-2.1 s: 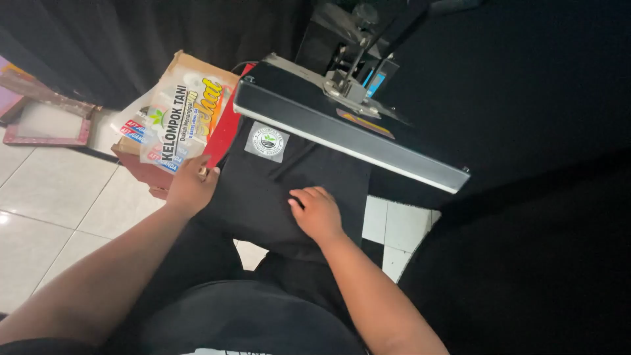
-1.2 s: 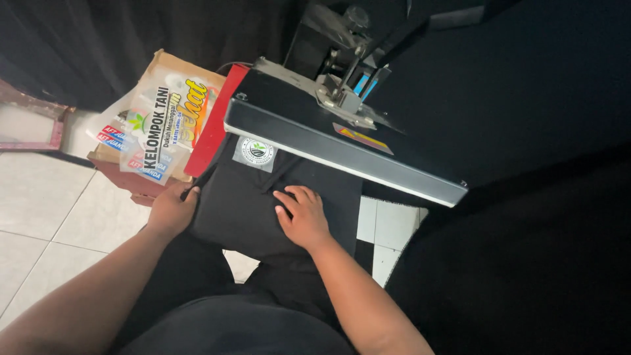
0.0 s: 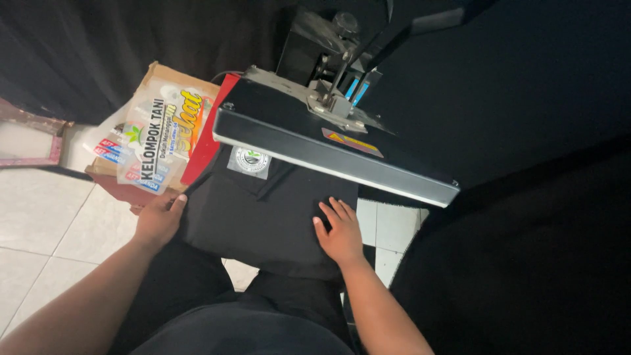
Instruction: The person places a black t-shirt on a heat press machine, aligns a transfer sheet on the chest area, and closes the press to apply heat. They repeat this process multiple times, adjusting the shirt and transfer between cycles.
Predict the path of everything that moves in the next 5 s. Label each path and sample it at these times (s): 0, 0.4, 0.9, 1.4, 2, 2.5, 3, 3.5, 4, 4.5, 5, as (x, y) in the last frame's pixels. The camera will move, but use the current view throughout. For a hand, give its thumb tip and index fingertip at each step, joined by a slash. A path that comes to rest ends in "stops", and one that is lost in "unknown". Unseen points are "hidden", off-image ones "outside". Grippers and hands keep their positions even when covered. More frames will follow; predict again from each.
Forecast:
black heat press lid with handle: (325, 134) (325, 134) (325, 134) (325, 134) (326, 135) (304, 178) (295, 179) stops
left hand: (179, 195)/(179, 196) (183, 197)/(184, 190) (249, 228)/(250, 199) (244, 222)/(246, 201) (250, 91)/(206, 111) (217, 207)/(185, 217) (208, 227)/(185, 235) (214, 218)/(193, 220) (271, 211)/(267, 182) (254, 193)/(237, 167) (272, 222)/(271, 189)
right hand: (315, 219)/(321, 205) (322, 219)/(324, 207) (272, 204)/(274, 179) (396, 185)/(393, 183) (452, 168)/(444, 199) (393, 258)/(396, 254) (365, 260)/(368, 270) (363, 252)/(374, 231) (322, 214)/(329, 189) (339, 209)/(359, 195) (325, 223)/(327, 196)

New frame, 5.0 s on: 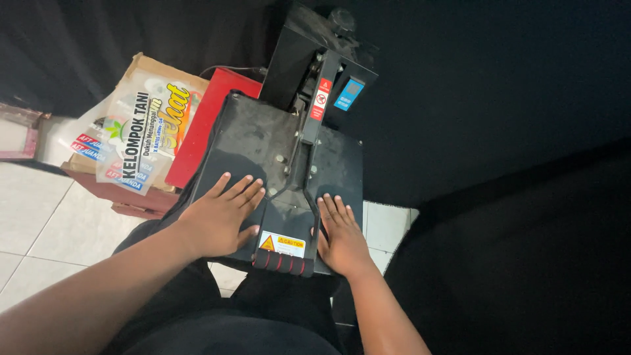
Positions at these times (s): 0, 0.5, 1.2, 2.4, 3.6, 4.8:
left hand: (261, 229)/(261, 193) (238, 214)/(229, 179) (248, 238)/(251, 203) (262, 217)/(263, 183) (251, 218)/(246, 183) (259, 222)/(247, 186)
right hand: (316, 228)/(319, 200) (337, 224)/(348, 203) (299, 246)/(311, 214) (313, 218)/(324, 194) (325, 226)/(335, 202) (320, 231)/(328, 206)

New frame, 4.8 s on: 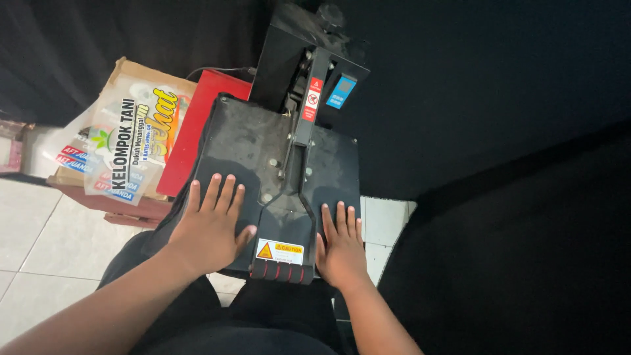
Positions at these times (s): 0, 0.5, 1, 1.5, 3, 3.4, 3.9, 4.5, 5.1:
left hand: (254, 229)/(241, 191) (256, 232)/(242, 191) (256, 231)/(241, 192) (255, 232)/(241, 193) (255, 232)/(244, 194) (252, 231)/(246, 192) (235, 249)/(237, 218) (234, 245)/(231, 204) (280, 285)/(283, 260)
right hand: (318, 234)/(324, 207) (317, 234)/(325, 208) (317, 235)/(325, 209) (317, 235)/(325, 209) (324, 228)/(341, 206) (266, 269)/(271, 244) (276, 278)/(289, 275) (296, 287)/(292, 257) (320, 247)/(332, 218)

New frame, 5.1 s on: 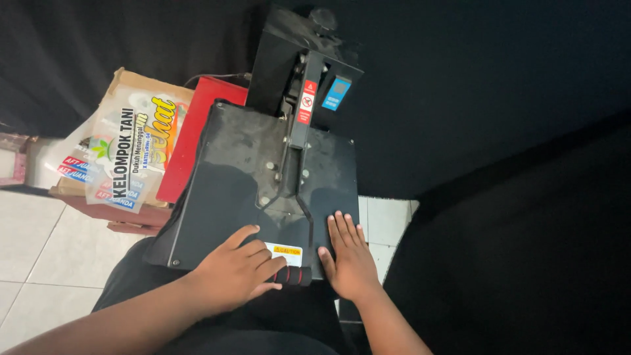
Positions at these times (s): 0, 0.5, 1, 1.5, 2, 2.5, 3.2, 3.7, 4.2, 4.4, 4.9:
black t-shirt: (170, 227) (170, 227) (170, 227) (170, 227) (170, 227) (170, 227) (170, 227) (170, 227) (252, 232) (251, 234) (262, 232)
black heat press lid with handle: (279, 187) (281, 188) (283, 185) (286, 186) (283, 198) (303, 148) stops
left hand: (280, 287)/(282, 261) (241, 264)/(240, 230) (182, 257)/(181, 257) (178, 262)/(181, 255) (175, 219)/(194, 194) (181, 189)/(161, 173) (232, 233)/(231, 210) (223, 216)/(221, 202) (176, 186)/(173, 189) (170, 184)/(168, 186) (166, 188)/(166, 186)
right hand: (319, 247)/(331, 218) (327, 249)/(333, 217) (372, 271)/(367, 271) (375, 270)/(368, 268) (418, 233)/(402, 233) (349, 215)/(354, 210) (248, 183)/(252, 185) (250, 196)/(244, 180) (343, 199)/(331, 213) (343, 207)/(330, 217) (369, 213)/(375, 195)

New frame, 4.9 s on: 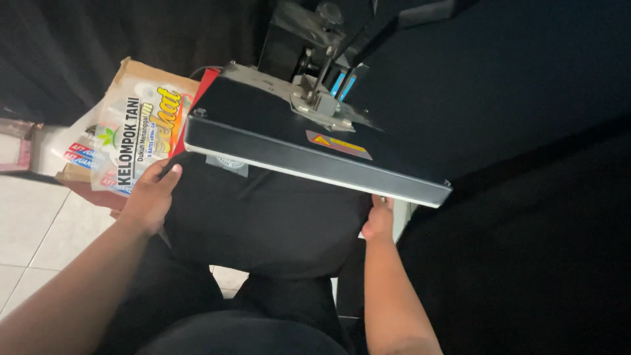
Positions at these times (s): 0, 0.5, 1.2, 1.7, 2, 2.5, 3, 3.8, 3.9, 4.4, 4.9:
small round-logo transfer sheet: (228, 161) (218, 183) (217, 183) (227, 173) (225, 184) (228, 185) (232, 174) (226, 167) stops
left hand: (173, 172)/(173, 171) (171, 208)/(167, 201) (186, 180)/(175, 161) (222, 222)/(210, 191) (241, 235)/(237, 215) (233, 215)/(229, 192) (231, 194)/(231, 175) (254, 210)/(235, 172) (243, 213)/(223, 171) (195, 234)/(186, 221) (208, 204)/(190, 208)
right hand: (370, 206)/(376, 189) (359, 238)/(349, 233) (291, 205)/(290, 197) (237, 188)/(242, 162) (229, 199)/(242, 168) (271, 181)/(283, 173) (278, 182)/(288, 182) (280, 176)/(288, 174) (278, 175)/(287, 173) (244, 202)/(264, 198) (276, 206)/(283, 202)

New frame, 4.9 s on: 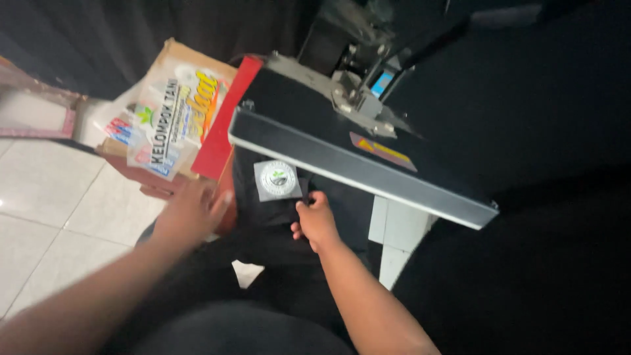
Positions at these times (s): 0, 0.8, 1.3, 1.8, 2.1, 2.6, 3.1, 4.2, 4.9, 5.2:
black t-shirt: (294, 222) (292, 222) (291, 215) (286, 214) (283, 218) (282, 217) (285, 217) (288, 216) (285, 216) (283, 214)
left hand: (235, 195)/(216, 197) (239, 142)/(233, 133) (232, 116)/(230, 113) (228, 186)/(214, 183) (213, 214)/(206, 218) (202, 220)/(200, 206) (198, 227)/(193, 215) (233, 127)/(224, 131) (224, 151)/(222, 159) (221, 173)/(211, 173)
right hand: (300, 205)/(307, 201) (306, 185)/(311, 187) (321, 166)/(325, 163) (268, 226)/(266, 222) (250, 226)/(243, 214) (262, 208)/(259, 201) (297, 201)/(291, 190) (290, 199)/(296, 197) (283, 193)/(285, 184) (279, 207)/(284, 207)

